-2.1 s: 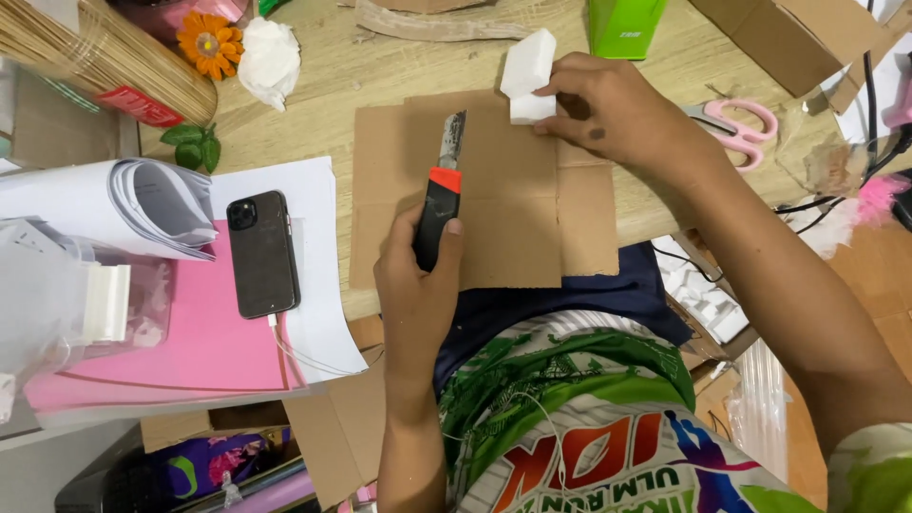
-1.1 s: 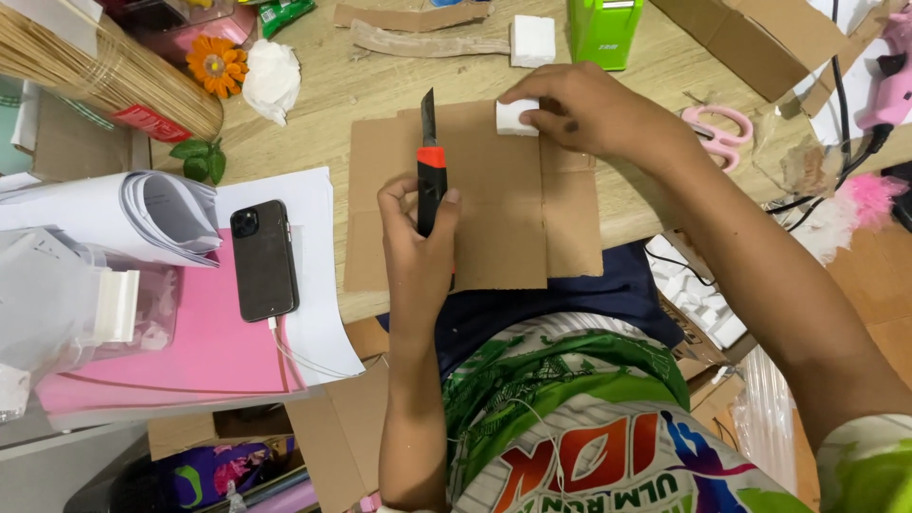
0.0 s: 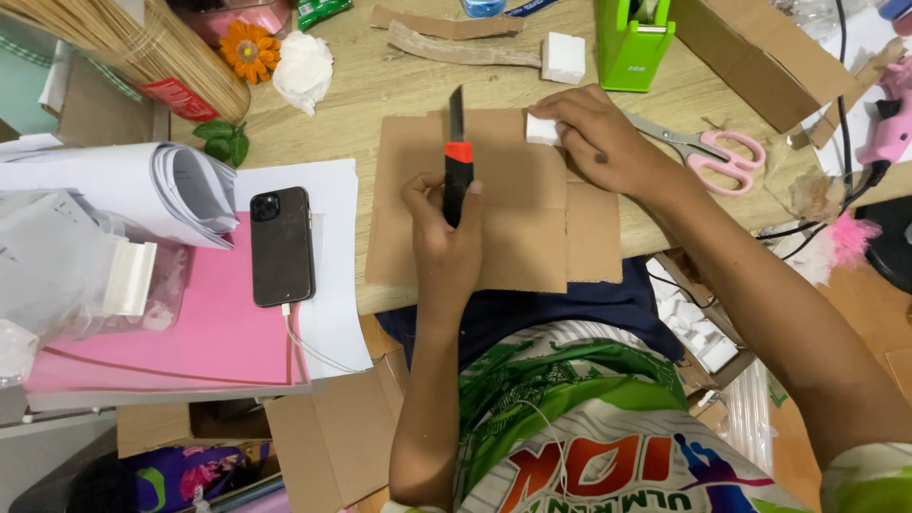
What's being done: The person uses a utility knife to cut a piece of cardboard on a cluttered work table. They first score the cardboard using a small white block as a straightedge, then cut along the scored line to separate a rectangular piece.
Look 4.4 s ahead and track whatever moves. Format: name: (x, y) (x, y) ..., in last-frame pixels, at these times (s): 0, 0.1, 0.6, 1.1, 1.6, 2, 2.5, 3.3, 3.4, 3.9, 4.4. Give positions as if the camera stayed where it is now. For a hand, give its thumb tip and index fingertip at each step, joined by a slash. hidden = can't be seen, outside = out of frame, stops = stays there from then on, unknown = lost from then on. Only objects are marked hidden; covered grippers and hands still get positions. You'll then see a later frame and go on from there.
black and orange utility knife: (457, 161) (460, 162) (482, 154) (518, 149) (524, 145) (527, 173) (470, 174) (499, 160) (504, 157) (510, 153) (479, 194)
small white foam block: (543, 128) (544, 128) (547, 128) (546, 125) (548, 127) (547, 129) (538, 126) (523, 114) (522, 116) (521, 118) (559, 106)
creased brown cardboard sheet: (469, 202) (469, 202) (469, 202) (469, 202) (469, 202) (469, 202) (469, 202) (469, 202) (469, 202) (469, 202) (448, 197)
left hand: (475, 188)/(451, 185) (475, 186)/(452, 181) (488, 190)/(472, 165) (510, 194)/(505, 164) (524, 197)/(517, 163) (526, 230)/(522, 198) (470, 211)/(456, 180) (496, 204)/(489, 168) (501, 201)/(495, 164) (524, 207)/(505, 170) (479, 235)/(467, 199)
right hand: (565, 123)/(532, 114) (563, 123)/(532, 114) (549, 139)/(529, 111) (547, 136)/(541, 121) (537, 146)/(541, 119) (541, 145)/(539, 116) (536, 145)/(531, 118) (525, 142)/(522, 106) (527, 140)/(513, 104) (520, 142)/(512, 94) (551, 131)/(554, 82)

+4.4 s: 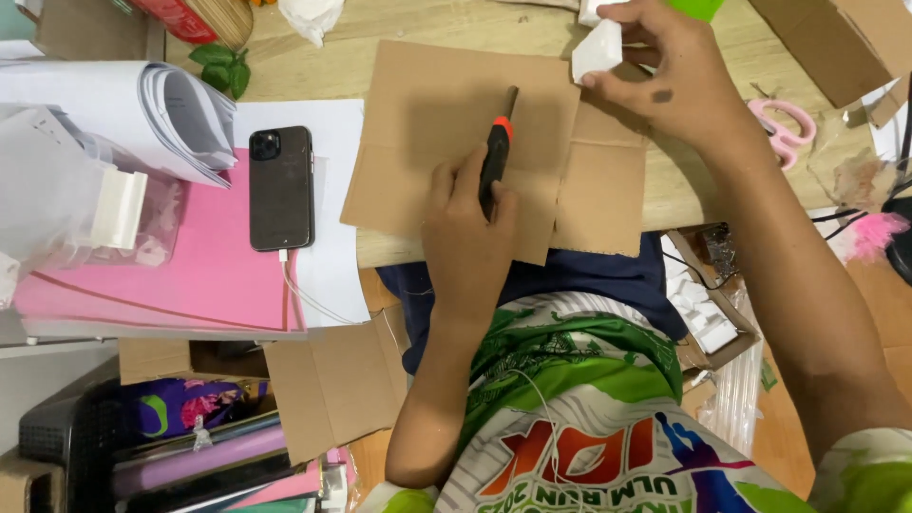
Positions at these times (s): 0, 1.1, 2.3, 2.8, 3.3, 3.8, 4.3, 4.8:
black and orange utility knife: (497, 145) (503, 128) (513, 126) (495, 111) (498, 116) (497, 136) (514, 127) (517, 119)
small white foam block: (597, 51) (629, 100) (584, 74) (551, 81) (552, 87) (542, 115) (552, 100) (554, 101)
creased brown cardboard sheet: (462, 148) (517, 184) stops
left hand: (493, 192)/(483, 150) (496, 174)/(484, 127) (499, 161)/(494, 126) (486, 145)/(479, 114) (489, 150)/(482, 118) (491, 161)/(481, 122) (505, 166)/(512, 128) (514, 173)/(518, 130)
right hand: (584, 80)/(595, 21) (612, 129)/(651, 67) (592, 100)/(615, 34) (561, 109)/(568, 76) (561, 111)/(573, 69) (554, 134)/(555, 113) (560, 124)/(568, 102) (555, 123)/(547, 106)

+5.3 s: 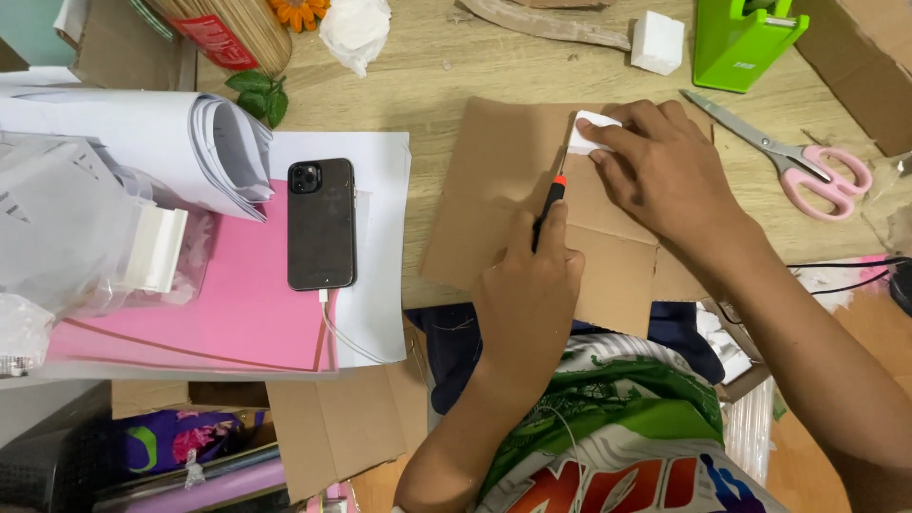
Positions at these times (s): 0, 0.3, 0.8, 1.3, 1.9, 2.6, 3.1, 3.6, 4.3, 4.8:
black and orange utility knife: (556, 191) (528, 176) (545, 195) (542, 199) (536, 196) (540, 196) (563, 153) (567, 152) (534, 182) (517, 186)
small white foam block: (591, 133) (590, 134) (620, 127) (650, 107) (579, 116) (586, 122) (586, 120) (588, 120) (585, 124) (640, 86)
left hand: (549, 252)/(555, 207) (519, 241)/(524, 195) (540, 242)/(538, 200) (536, 238)/(533, 198) (530, 237)/(524, 196) (536, 236)/(529, 196) (559, 209)/(560, 164) (566, 211)/(569, 164) (523, 241)/(531, 198) (519, 232)/(509, 189)
right hand: (600, 155)/(590, 139) (598, 153)/(586, 134) (627, 143)/(623, 103) (646, 123)/(642, 82) (575, 139)/(556, 90) (580, 144)/(573, 85) (579, 151)/(575, 84) (582, 147)/(575, 87) (576, 148)/(573, 87) (639, 91)/(636, 58)

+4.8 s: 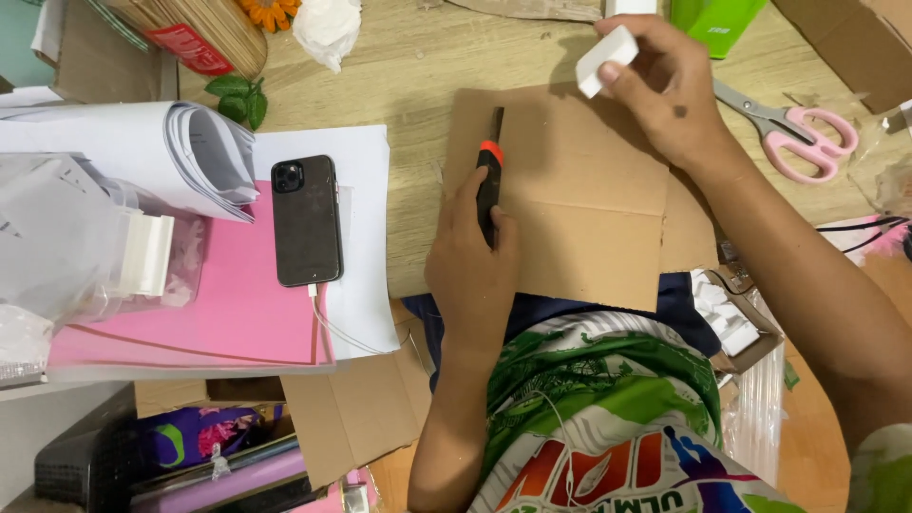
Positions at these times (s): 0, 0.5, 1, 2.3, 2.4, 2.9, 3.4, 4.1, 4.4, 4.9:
small white foam block: (606, 60) (750, 62) (678, 108) (692, 100) (692, 104) (710, 95) (715, 98) (677, 99) (671, 101) (653, 102)
left hand: (494, 217)/(482, 174) (493, 216)/(485, 174) (495, 212)/(485, 174) (496, 211)/(473, 173) (496, 212)/(471, 175) (494, 215)/(463, 175) (491, 221)/(459, 190) stops
right hand: (604, 65)/(600, 31) (732, 86)/(795, 33) (675, 132)/(697, 90) (690, 122)/(701, 66) (693, 129)/(696, 76) (706, 127)/(719, 84) (701, 132)/(733, 76) (669, 133)/(683, 67) (664, 129)/(676, 75) (655, 126)/(658, 78)

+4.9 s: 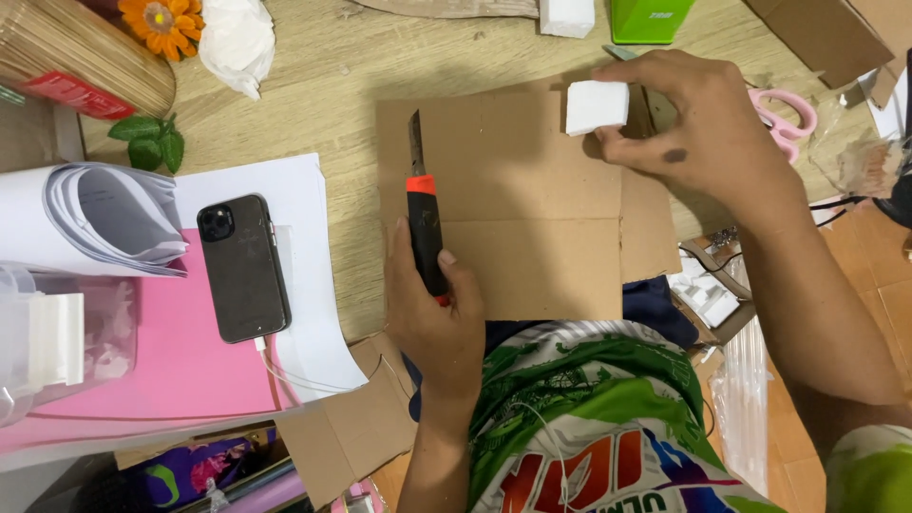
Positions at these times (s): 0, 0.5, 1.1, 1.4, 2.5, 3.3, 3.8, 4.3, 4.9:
black and orange utility knife: (423, 207) (420, 204) (421, 203) (421, 204) (417, 207) (413, 208) (411, 210) (390, 214) (375, 218)
small white foam block: (597, 107) (573, 109) (566, 106) (538, 111) (495, 119) (463, 116) (448, 119) (420, 115) (389, 117)
left hand: (437, 257)/(402, 228) (436, 253)/(400, 222) (436, 253)/(400, 222) (436, 253)/(400, 222) (432, 256)/(396, 225) (430, 257)/(392, 222) (428, 259)/(389, 223) (410, 264)/(371, 224) (394, 267)/(364, 227)
right hand: (601, 133)/(599, 81) (584, 130)/(555, 89) (574, 136)/(581, 80) (540, 133)/(520, 91) (496, 140)/(478, 103) (470, 144)/(458, 105) (457, 142)/(454, 122) (426, 122)/(415, 123) (406, 145)/(388, 92)

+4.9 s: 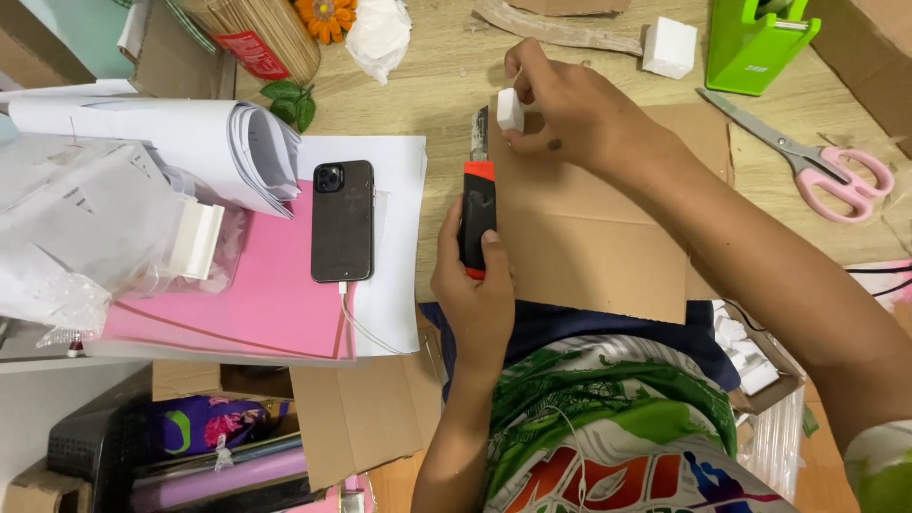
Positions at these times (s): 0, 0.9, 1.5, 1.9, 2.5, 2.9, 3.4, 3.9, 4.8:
black and orange utility knife: (479, 192) (482, 195) (508, 190) (531, 182) (529, 182) (529, 182) (531, 181) (554, 177) (565, 155)
small white foam block: (510, 110) (555, 88) (687, 72) (594, 104) (582, 127) (577, 130) (576, 129) (573, 129) (580, 127)
left hand: (487, 236)/(465, 200) (490, 236)/(466, 197) (519, 234)/(487, 195) (535, 228)/(513, 182) (533, 228)/(509, 186) (533, 230)/(510, 187) (535, 228)/(509, 182) (550, 231)/(534, 184) (564, 205)/(557, 165)
right hand: (518, 136)/(516, 88) (561, 115)/(557, 68) (685, 100)/(710, 19) (587, 134)/(602, 70) (582, 155)/(580, 102) (583, 159)/(578, 104) (580, 155)/(578, 107) (585, 159)/(578, 107) (583, 158)/(587, 109)

